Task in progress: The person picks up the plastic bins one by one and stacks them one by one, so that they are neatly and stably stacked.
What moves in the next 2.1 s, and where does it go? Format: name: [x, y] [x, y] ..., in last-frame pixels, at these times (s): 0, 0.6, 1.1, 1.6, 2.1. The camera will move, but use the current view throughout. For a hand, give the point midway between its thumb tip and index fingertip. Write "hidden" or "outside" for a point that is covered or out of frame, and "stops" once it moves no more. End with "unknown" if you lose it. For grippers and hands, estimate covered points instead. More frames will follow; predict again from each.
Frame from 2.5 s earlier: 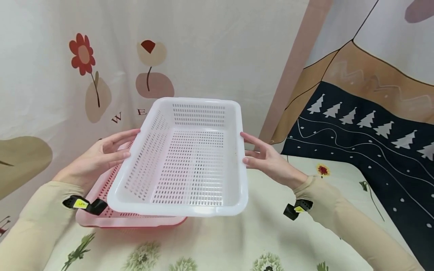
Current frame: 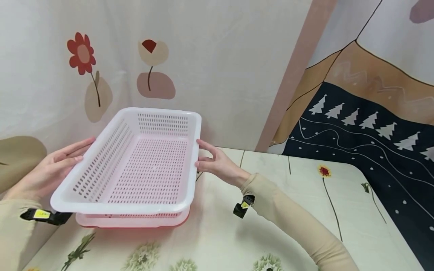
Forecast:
white perforated plastic bin: [140, 164] [144, 172] [146, 173] [147, 176] [148, 178]
left hand: [80, 150] [88, 159] [92, 161] unknown
right hand: [190, 152] [189, 159] [188, 164] [187, 167] [189, 169]

